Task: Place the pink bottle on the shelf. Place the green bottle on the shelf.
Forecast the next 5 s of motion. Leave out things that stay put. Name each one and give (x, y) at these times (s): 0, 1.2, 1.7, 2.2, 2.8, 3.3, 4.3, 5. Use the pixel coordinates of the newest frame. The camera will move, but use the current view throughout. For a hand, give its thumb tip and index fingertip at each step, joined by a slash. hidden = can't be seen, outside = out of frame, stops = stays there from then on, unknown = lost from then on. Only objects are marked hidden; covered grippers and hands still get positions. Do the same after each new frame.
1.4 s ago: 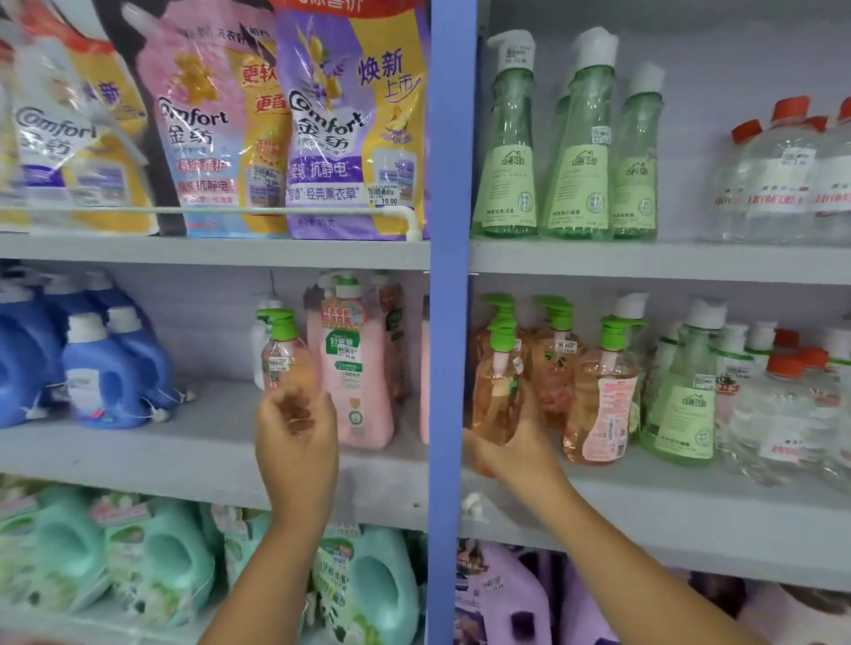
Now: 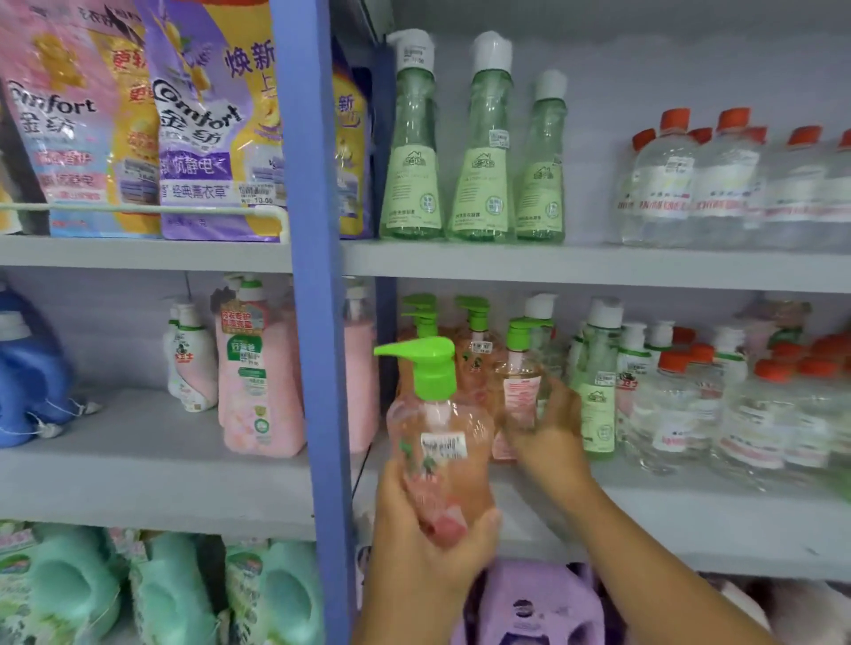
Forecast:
peach-pink soap bottle with green pump: (441, 459) (423, 393) stops
peach-pink soap bottle with green pump: (519, 395) (478, 386) (477, 387) (476, 385) (478, 378) stops
green bottle with white cap: (543, 343) (543, 343) (543, 343) (543, 343) (543, 343) (536, 375) outside (483, 134)
green bottle with white cap: (598, 383) (598, 383) (598, 383) (598, 383) (595, 381) (612, 417) outside (592, 156)
left hand: (495, 527)/(429, 453) (455, 433)/(420, 398) (453, 429)/(414, 397) (445, 429)/(419, 398) (524, 426)/(501, 387) (554, 347)/(506, 336) outside/(742, 222) (540, 112)/(440, 90)
right hand: (497, 411)/(540, 376) (492, 408)/(504, 378) (479, 421)/(497, 380) (471, 422)/(494, 388) (580, 353)/(614, 345) (605, 380)/(623, 371) outside (571, 166)/(600, 152)

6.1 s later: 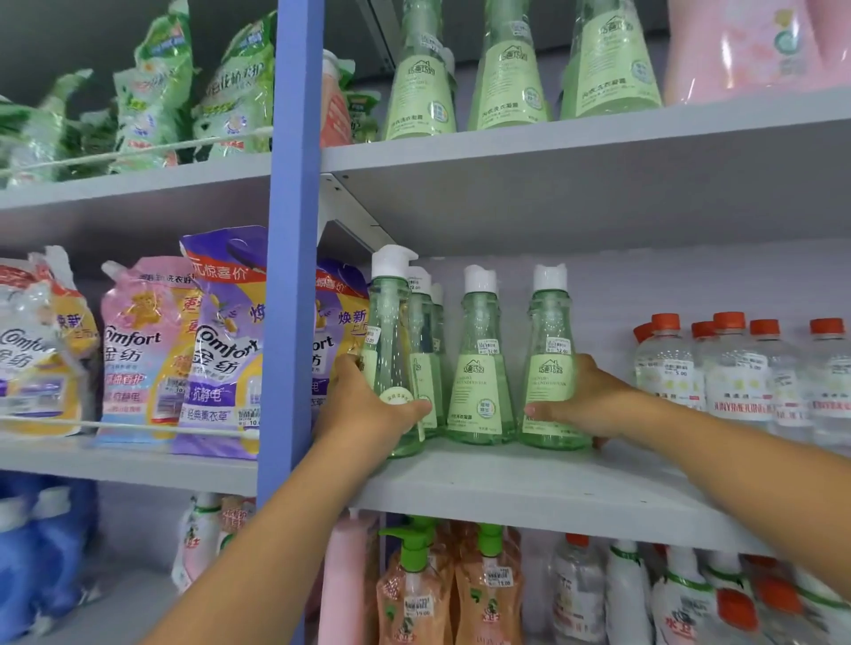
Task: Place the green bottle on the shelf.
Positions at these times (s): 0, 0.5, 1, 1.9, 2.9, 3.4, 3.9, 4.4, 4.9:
left hand: (432, 400)/(356, 359) (441, 402)/(370, 372) (434, 397)/(371, 376) (437, 396)/(375, 374) (423, 365)/(363, 319) outside outside outside unknown
right hand: (521, 410)/(558, 367) (525, 409)/(557, 374) (529, 408)/(558, 374) (457, 345)/(482, 344) (534, 361)/(580, 336) outside outside outside unknown

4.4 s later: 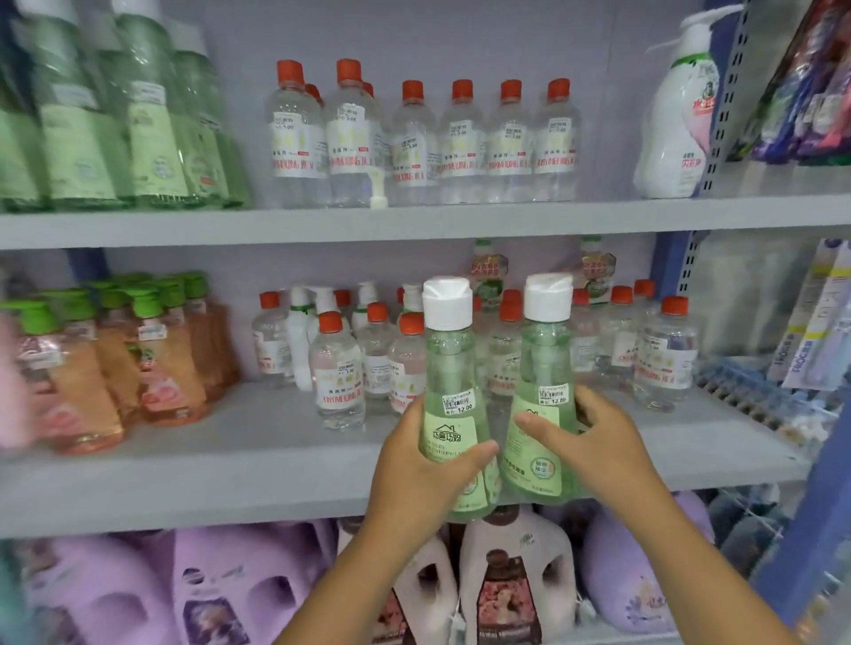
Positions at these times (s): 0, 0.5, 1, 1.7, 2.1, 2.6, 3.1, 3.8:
green bottle with white cap: (455, 406) outside outside outside (0, 91) stops
green bottle with white cap: (545, 396) (50, 315) outside (36, 78) (51, 84) (54, 86) (62, 87) (46, 79)
left hand: (496, 450)/(462, 400) outside outside (33, 131)/outside outside outside outside outside
right hand: (520, 419)/(532, 395) (82, 488)/(199, 344) outside/(57, 70) (41, 108)/(85, 96) (64, 120)/(104, 99) (66, 107)/(95, 94) (61, 121)/(124, 101) (54, 130)/(132, 112)

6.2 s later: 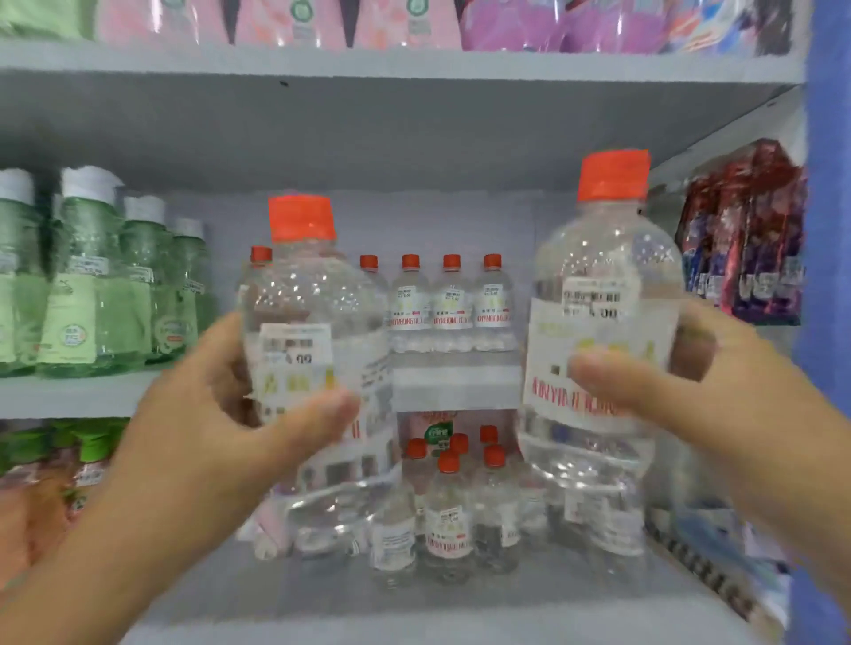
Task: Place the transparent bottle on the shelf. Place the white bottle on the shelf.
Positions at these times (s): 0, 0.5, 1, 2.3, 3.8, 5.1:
clear bottle with red cap: (319, 379) (381, 300) (358, 306) stops
clear bottle with red cap: (598, 332) (499, 299) (425, 305) (411, 305) stops
left hand: (338, 423)/(314, 335) (414, 306)/(352, 273) (384, 271)/(373, 237) (275, 276)/(264, 259) (259, 200)/(258, 190) (519, 304)/(496, 278)
right hand: (605, 396)/(575, 294) (469, 307)/(487, 303) (407, 323)/(421, 310) (394, 259)/(408, 264) (546, 194)/(554, 204) (561, 306)/(570, 302)

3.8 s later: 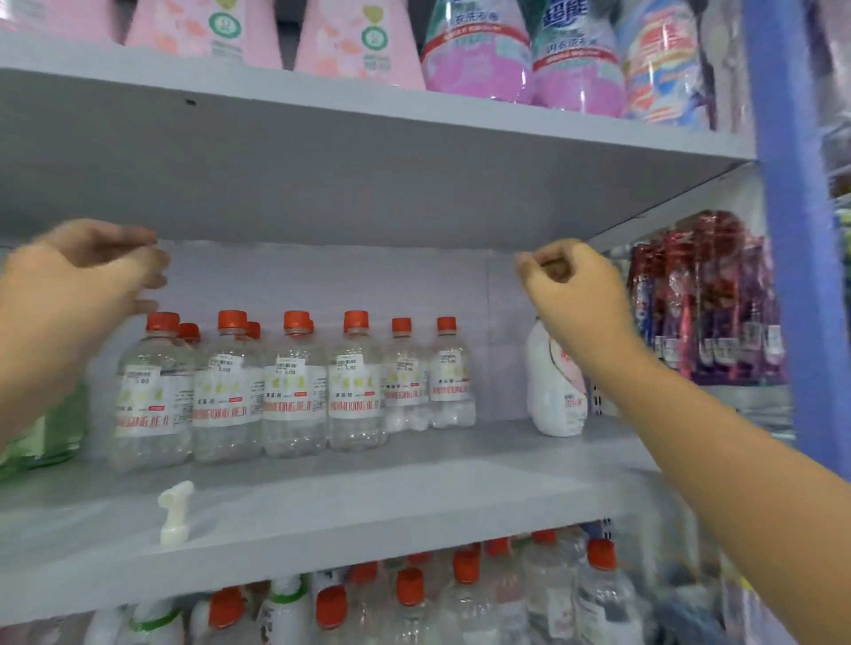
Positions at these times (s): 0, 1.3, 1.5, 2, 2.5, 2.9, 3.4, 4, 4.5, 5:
white pump bottle with green collar: hidden (466, 374) (462, 377) outside outside outside outside stops
white pump bottle with green collar: (556, 372) (562, 368) (675, 376) outside outside outside outside stops
clear bottle with red cap: (605, 598) (605, 598) (605, 598) (605, 598) (605, 598) (605, 598) (605, 598) (605, 618) outside outside
left hand: (150, 253)/(151, 239) (495, 382)/(463, 349) (525, 411)/(473, 353) outside outside outside outside outside/(397, 607) outside outside
right hand: (519, 256)/(527, 267) (541, 381)/(545, 374) (676, 398)/(615, 380) outside outside outside outside outside/(615, 635) outside outside

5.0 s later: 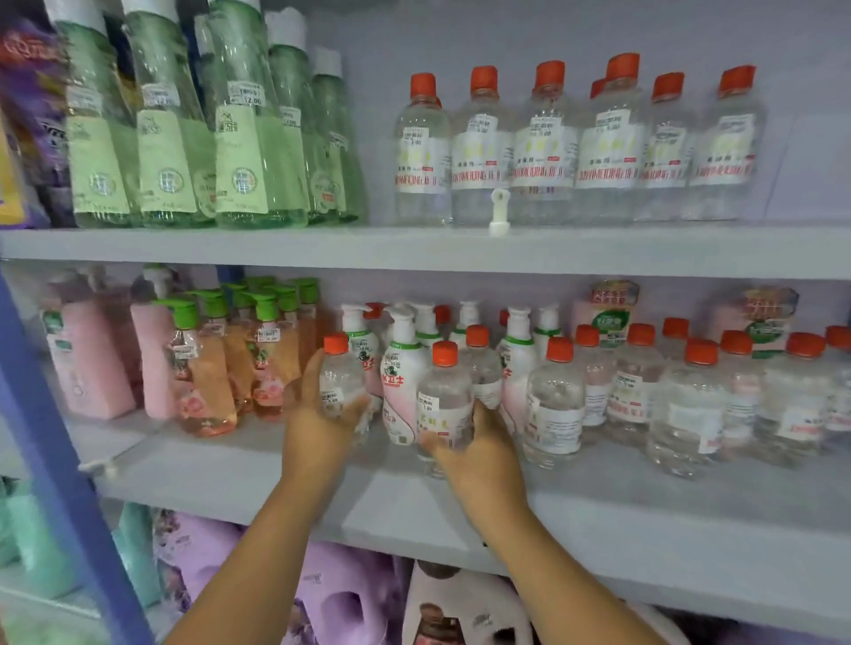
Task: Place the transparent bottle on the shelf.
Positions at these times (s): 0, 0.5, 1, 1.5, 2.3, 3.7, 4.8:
clear bottle with red cap: (340, 388) (392, 368) stops
clear bottle with red cap: (445, 407) (460, 393) stops
clear bottle with red cap: (556, 400) (559, 387) (529, 437) (358, 413) (343, 409) stops
clear bottle with red cap: (691, 406) (691, 406) (618, 423) (490, 413) stops
clear bottle with red cap: (590, 376) (590, 376) (590, 376) (590, 376) (595, 377) (381, 410) (381, 410)
clear bottle with red cap: (735, 388) (735, 388) (735, 388) (735, 388) (713, 390) (557, 390) (557, 390)
clear bottle with red cap: (637, 380) (637, 380) (637, 380) (637, 380) (637, 380) (637, 380) (438, 444)
clear bottle with red cap: (798, 396) (798, 396) (798, 396) (798, 396) (798, 396) (794, 388) (584, 448)
left hand: (366, 396)/(327, 346) (602, 401)/(547, 351) (590, 457)/(500, 377) (391, 423)/(333, 360) (624, 383)/(580, 340) (537, 426)/(529, 399) (484, 455)/(412, 383)
right hand: (418, 436)/(452, 400) (686, 396)/(722, 374) (609, 429)/(630, 403) (472, 425)/(495, 389) (684, 390)/(733, 359) (754, 379)/(780, 366) (561, 485)/(582, 436)

